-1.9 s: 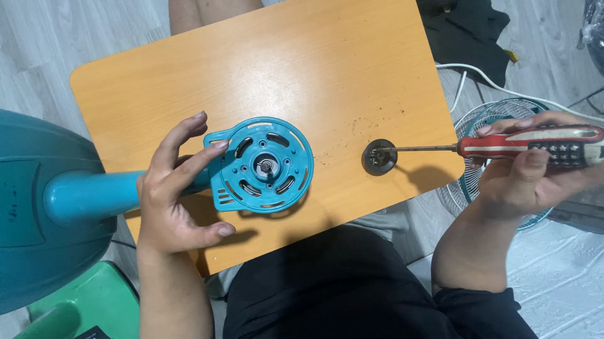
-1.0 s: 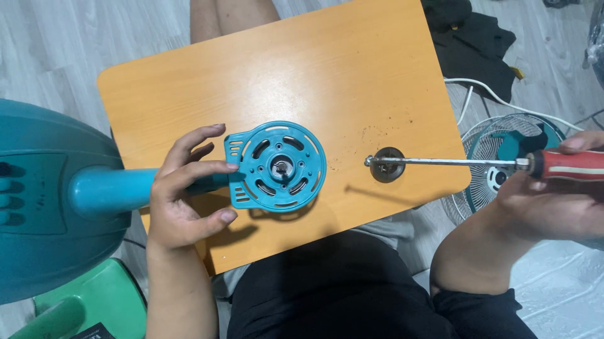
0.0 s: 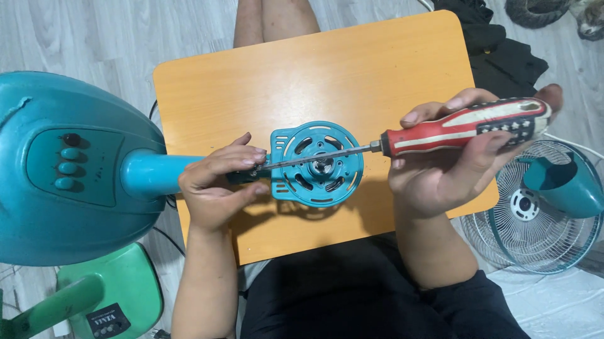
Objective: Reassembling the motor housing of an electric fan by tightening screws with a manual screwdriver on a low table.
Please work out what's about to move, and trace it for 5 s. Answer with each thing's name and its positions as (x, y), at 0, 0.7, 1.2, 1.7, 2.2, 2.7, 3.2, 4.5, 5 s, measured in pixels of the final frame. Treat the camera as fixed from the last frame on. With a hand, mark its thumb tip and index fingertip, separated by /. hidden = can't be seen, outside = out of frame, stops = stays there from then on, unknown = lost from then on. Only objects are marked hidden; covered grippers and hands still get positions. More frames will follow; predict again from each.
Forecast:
screwdriver with stars-and-stripes handle: (425, 137) (540, 145) (479, 132) (418, 135) (431, 128) stops
small metal screw: (258, 169) (251, 172) (247, 166) (249, 163) (250, 166) (243, 167) (234, 168) (227, 166) (312, 167)
left hand: (270, 194)/(251, 166) (260, 181)/(240, 174) (250, 171)/(231, 166) (253, 170)/(238, 164) (254, 169)/(235, 162) (237, 162)/(217, 165) (235, 175)/(215, 171) (228, 169)/(216, 140) (239, 169)/(207, 124)
right hand: (495, 134)/(548, 98) (600, 153)/(592, 129) (521, 136)/(555, 130) (436, 154)/(448, 135) (328, 177)/(330, 157) (250, 135)/(258, 147) (258, 139)/(270, 147) (361, 183)/(355, 176) (238, 149)/(237, 161)

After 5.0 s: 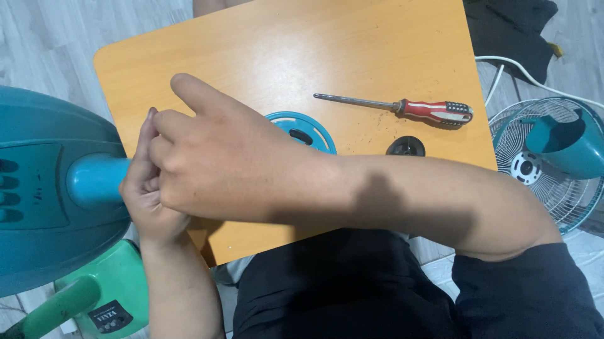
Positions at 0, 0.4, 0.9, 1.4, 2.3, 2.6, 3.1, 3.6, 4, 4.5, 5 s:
screwdriver with stars-and-stripes handle: (409, 109) (409, 109) (409, 109) (409, 109) (549, 182) (529, 182) (539, 197) (563, 202) (569, 207) (433, 160) (382, 144)
small metal screw: (284, 160) (349, 154) (415, 148) hidden hidden hidden hidden hidden hidden hidden hidden
small metal screw: hidden hidden hidden hidden hidden hidden hidden (400, 161) (357, 184) (243, 186) (213, 179)
left hand: (200, 169)/(152, 120) (240, 214)/(198, 129) (268, 207)/(240, 138) (258, 212)/(230, 145) (253, 211)/(226, 148) (254, 212)/(227, 149) (250, 214)/(222, 149) (249, 222)/(217, 152) (236, 229)/(216, 170) (238, 227)/(209, 175) (226, 190)/(204, 176)
right hand: (183, 153)/(184, 166) (248, 162)/(228, 144) (427, 154)/(425, 139) (438, 122)/(461, 79) outside/(601, 187) outside/(564, 193) outside/(574, 202) outside outside/(597, 210) (562, 156)/(547, 99) (504, 138)/(483, 88)

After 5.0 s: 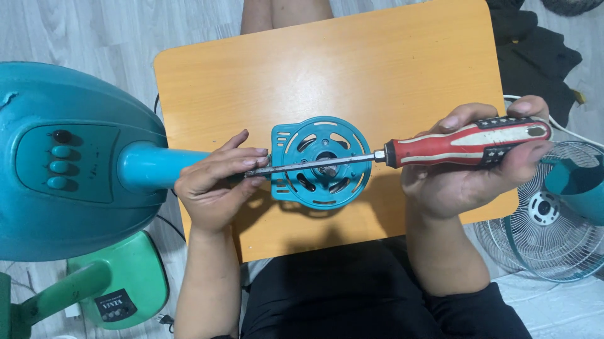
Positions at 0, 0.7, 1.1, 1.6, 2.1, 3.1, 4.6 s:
screwdriver with stars-and-stripes handle: (425, 150) (531, 136) (453, 135) (447, 138) (447, 138) (447, 138) (478, 181)
small metal screw: (248, 174) (252, 165) (241, 165) (245, 173) hidden hidden (254, 164)
left hand: (269, 182)/(254, 166) (258, 168)/(250, 158) (256, 169)/(248, 159) (262, 178)/(259, 165) (262, 198)/(251, 192) (254, 171)/(249, 162) (259, 167)/(251, 162)
right hand: (534, 154)/(517, 111) outside/(588, 136) (470, 166)/(483, 158) (388, 191)/(397, 190) (251, 183)/(259, 186) (449, 183)/(449, 170) (554, 216)/(576, 165)

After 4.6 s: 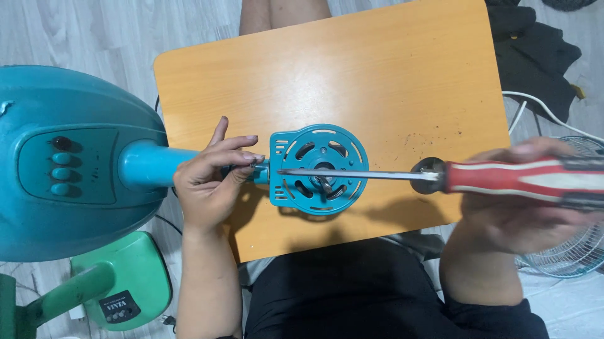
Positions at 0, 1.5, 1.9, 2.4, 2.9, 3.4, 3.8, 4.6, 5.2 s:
screwdriver with stars-and-stripes handle: (477, 178) (418, 164) (414, 156) (471, 142) (489, 143) (501, 148) (493, 118) (498, 128) (488, 145)
small metal screw: (253, 163) (245, 163) (252, 169) (287, 155) (318, 158) (325, 182) (321, 164) (329, 159) (326, 159)
left hand: (257, 166)/(249, 161) (250, 164)/(240, 162) (253, 176)/(247, 168) (313, 218)/(293, 136) (312, 220)/(298, 150) (309, 216)/(296, 153) stops
right hand: (553, 212)/(575, 160) (479, 194)/(539, 154) (444, 165)/(533, 121) (514, 149)/(581, 111) (535, 148)/(593, 103) (571, 136)/(589, 90) (577, 111)/(574, 69) (567, 135)/outside (479, 166)/(525, 119)

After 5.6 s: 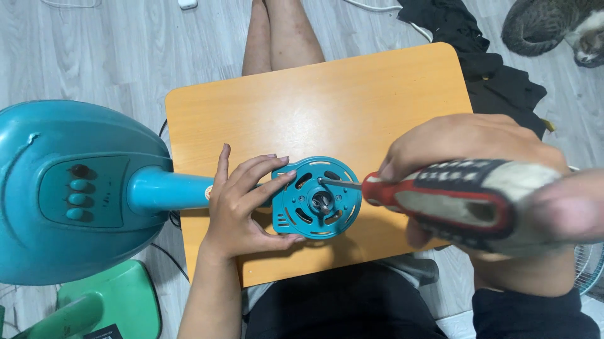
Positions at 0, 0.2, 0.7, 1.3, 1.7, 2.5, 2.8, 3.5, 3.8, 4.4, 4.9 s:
screwdriver with stars-and-stripes handle: (434, 196) (404, 192) (397, 181) (412, 190) (461, 145) (477, 162) (462, 182) (378, 182) (372, 181) (394, 157) (404, 168)
small metal screw: (321, 181) (321, 181) (320, 182) (323, 182) (322, 174) (328, 191) (326, 183) (320, 176) (323, 189) stops
right hand: (397, 227)/(400, 182) (428, 249)/(443, 199) (410, 242)/(434, 184) (389, 255)/(469, 206) (463, 154)/(506, 101) (489, 151)/(506, 130) (515, 189)/(512, 149) (373, 237)/(384, 221) (376, 215)/(369, 168) (377, 227)/(402, 126) (435, 203)/(430, 192)

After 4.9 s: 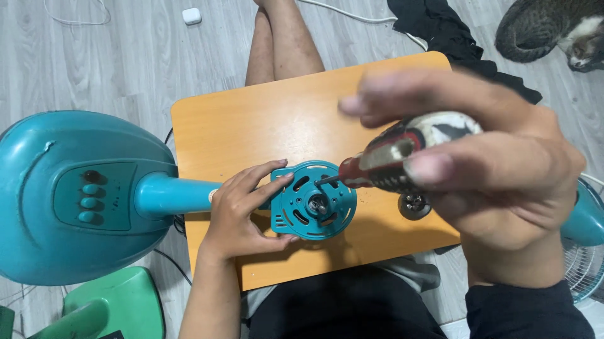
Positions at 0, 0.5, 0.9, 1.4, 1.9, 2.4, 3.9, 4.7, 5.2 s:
screwdriver with stars-and-stripes handle: (387, 162) (391, 171) (396, 176) (398, 170) (395, 163) (413, 163) (417, 158) (422, 192) (408, 169)
small metal screw: (317, 183) (317, 184) (318, 185) (321, 184) (320, 183) (318, 183) (319, 184) (315, 188) (309, 198)
right hand: (414, 192)/(409, 183) (390, 238)/(412, 150) (399, 241)/(416, 173) (464, 204)/(420, 151) (399, 219)/(415, 164) (387, 188)/(455, 122) (454, 186)/(501, 113) (451, 254)/(501, 159) (470, 170)/(507, 138)

